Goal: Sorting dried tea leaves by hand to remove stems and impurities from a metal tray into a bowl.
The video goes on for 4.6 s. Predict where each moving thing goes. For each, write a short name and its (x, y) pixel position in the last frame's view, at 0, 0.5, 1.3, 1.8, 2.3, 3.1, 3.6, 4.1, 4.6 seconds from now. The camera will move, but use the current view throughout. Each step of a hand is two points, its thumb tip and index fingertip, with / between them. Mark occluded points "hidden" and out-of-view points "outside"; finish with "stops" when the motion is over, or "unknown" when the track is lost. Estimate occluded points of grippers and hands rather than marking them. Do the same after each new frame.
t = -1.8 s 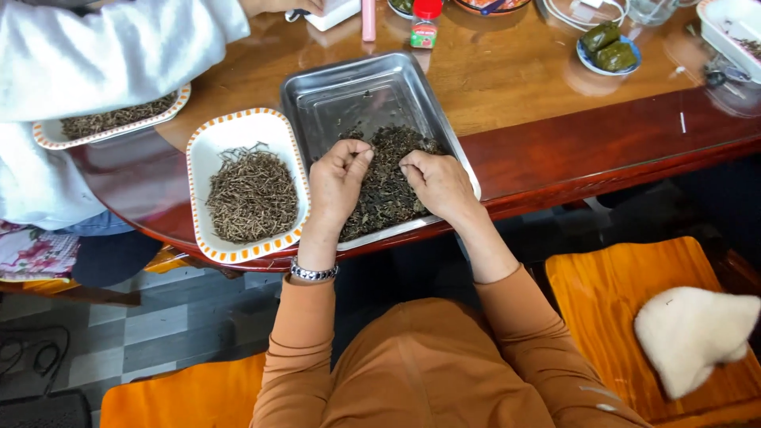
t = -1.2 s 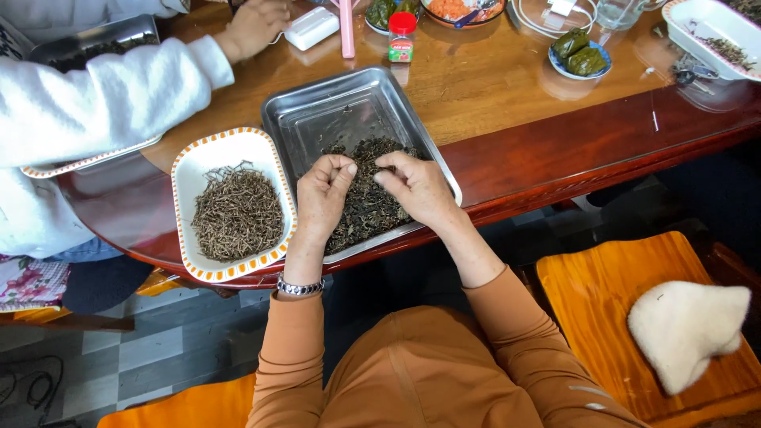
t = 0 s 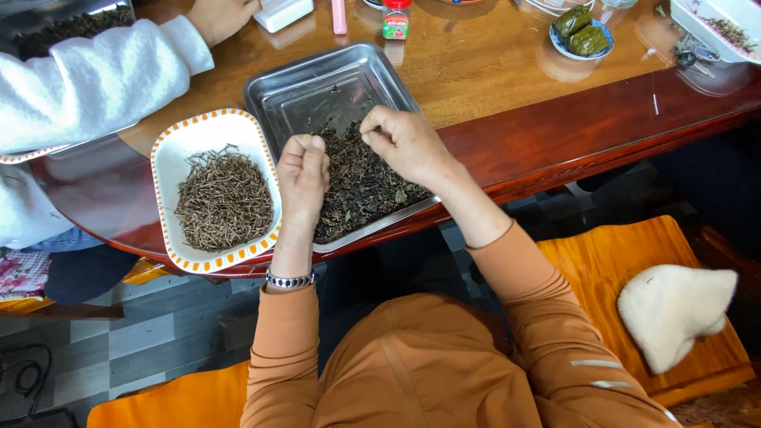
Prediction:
rectangular metal tray: (341, 140) (341, 140) (341, 140) (351, 139) (358, 144) stops
left hand: (318, 137)/(324, 147) (325, 143)/(319, 147) (317, 151)/(325, 138) (335, 147)/(335, 139) (410, 179)/(409, 174) (385, 163)/(384, 172) (356, 170)/(355, 177) (373, 202)/(375, 196) (350, 174)/(355, 167)
right hand: (368, 131)/(361, 128) (343, 174)/(340, 162) (367, 147)/(360, 142) (424, 137)/(431, 119) (430, 160)/(437, 145) (438, 147)/(444, 134) (390, 168)/(387, 167) (394, 133)/(398, 145) (410, 152)/(406, 147)

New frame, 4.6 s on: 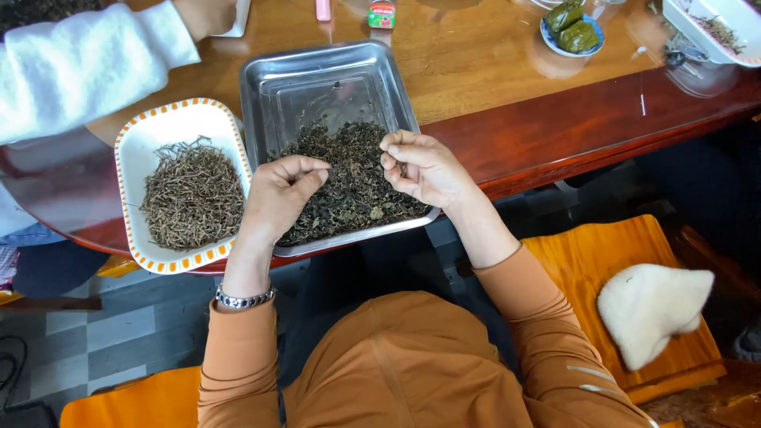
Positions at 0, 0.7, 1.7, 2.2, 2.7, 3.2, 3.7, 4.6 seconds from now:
left hand: (326, 172)/(332, 164) (309, 193)/(312, 186) (315, 161)/(316, 161) (317, 159)/(321, 166) (309, 161)/(313, 167) (320, 170)/(318, 178) (334, 181)/(331, 177) (316, 166)/(319, 160)
right hand: (390, 150)/(386, 145) (359, 202)/(358, 197) (409, 144)/(401, 136) (394, 171)/(388, 171) (396, 173)/(395, 178) (395, 178)/(394, 184) (393, 177)/(393, 182) (319, 172)/(322, 165)

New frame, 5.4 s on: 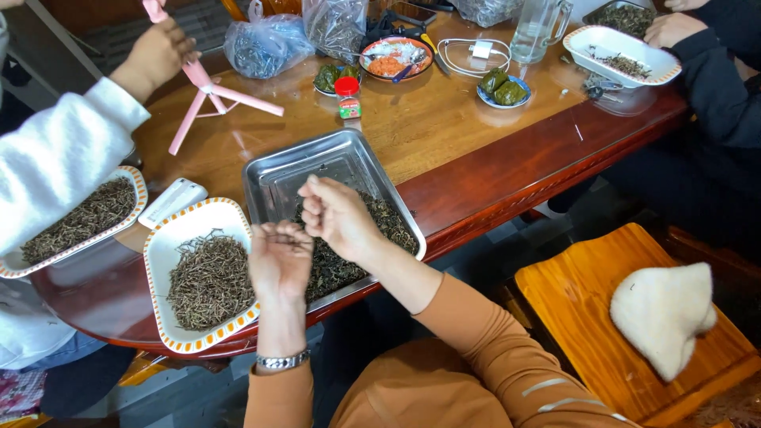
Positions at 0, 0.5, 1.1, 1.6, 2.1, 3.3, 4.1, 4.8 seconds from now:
left hand: (255, 230)/(267, 232) (295, 221)/(304, 228) (240, 218)/(252, 224) (158, 242)/(157, 231) (171, 254)/(157, 226) (310, 230)/(311, 207) (291, 235)/(287, 223) (309, 236)/(314, 227)
right hand: (310, 183)/(303, 195) (292, 256)/(289, 230) (317, 246)/(312, 202) (360, 214)/(357, 199) (360, 218)/(358, 204) (332, 218)/(326, 210) (345, 227)/(347, 230) (351, 220)/(348, 219)

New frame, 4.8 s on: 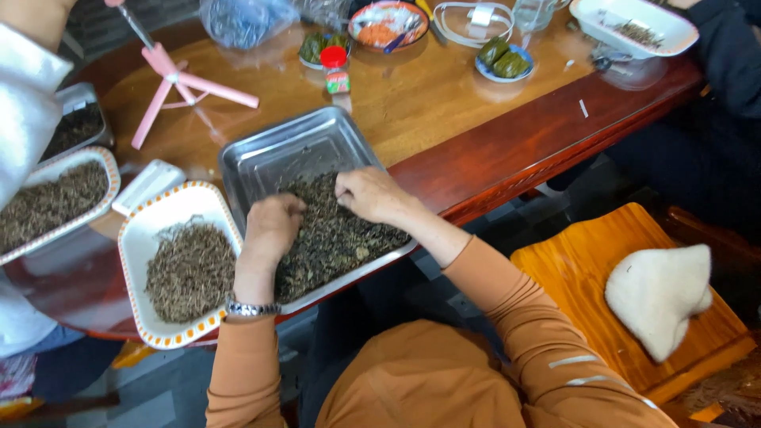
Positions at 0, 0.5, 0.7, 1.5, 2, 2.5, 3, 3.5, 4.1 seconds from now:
left hand: (300, 221)/(305, 211) (286, 209)/(277, 197) (289, 205)/(273, 202) (290, 195)/(302, 188) (301, 251)/(306, 248) (281, 244)/(286, 238) (292, 244)/(296, 240) (324, 224)/(328, 224) (289, 210)/(290, 204)
right hand: (344, 204)/(340, 204) (324, 184)/(333, 179) (310, 174)/(332, 169) (301, 170)/(304, 188) (355, 226)/(354, 230) (325, 229)/(324, 232) (341, 202)/(343, 212) (352, 195)/(355, 192) (330, 232)/(321, 238)

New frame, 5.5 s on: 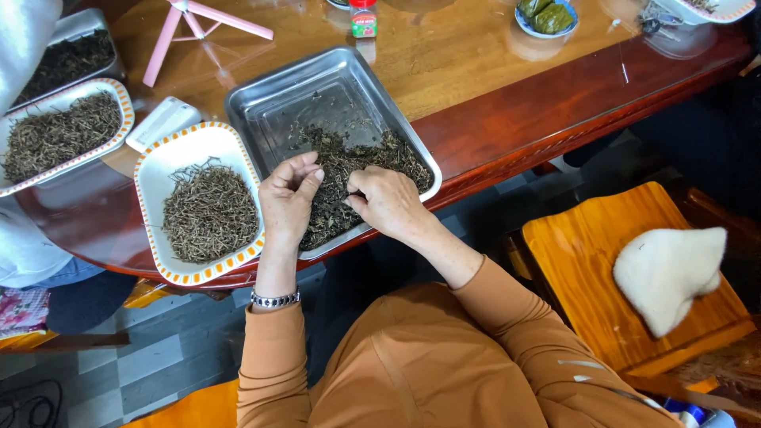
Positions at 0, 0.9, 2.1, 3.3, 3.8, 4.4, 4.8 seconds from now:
left hand: (324, 172)/(315, 152) (323, 174)/(312, 156) (315, 170)/(307, 148) (279, 161)/(278, 136) (344, 178)/(344, 164) (327, 195)/(327, 189) (335, 217)/(335, 216)
right hand: (353, 201)/(351, 192) (389, 156)/(397, 147) (331, 138)/(330, 145) (377, 151)/(371, 144) (358, 175)/(352, 166) (376, 167)/(371, 162) (388, 172)/(384, 167)

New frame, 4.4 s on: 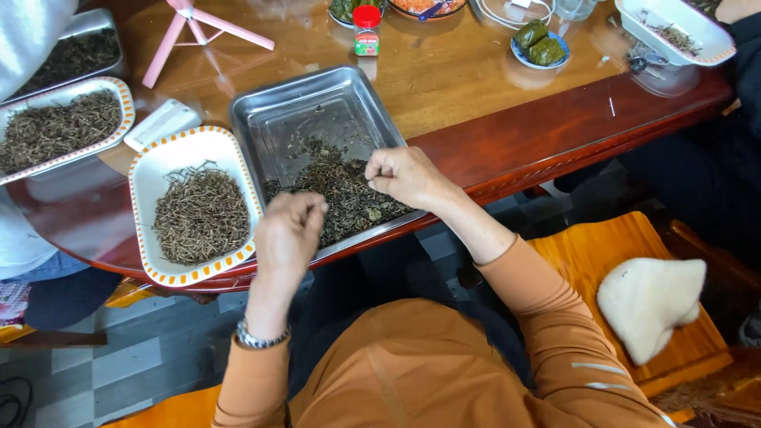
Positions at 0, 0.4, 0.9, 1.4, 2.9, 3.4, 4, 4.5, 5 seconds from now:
left hand: (323, 208)/(323, 202) (329, 230)/(329, 229) (327, 226)/(328, 227) (339, 229)/(341, 225) (337, 185)/(328, 184) (326, 183)/(320, 179) (321, 186)/(318, 176) (329, 187)/(325, 178) (329, 187)/(327, 182)
right hand: (372, 184)/(367, 179) (383, 188)/(380, 184) (367, 199)/(362, 189) (335, 201)/(331, 193) (370, 189)/(364, 181) (365, 188)/(361, 178) (351, 201)/(358, 179) (354, 190)/(361, 181) (350, 183)/(357, 179)

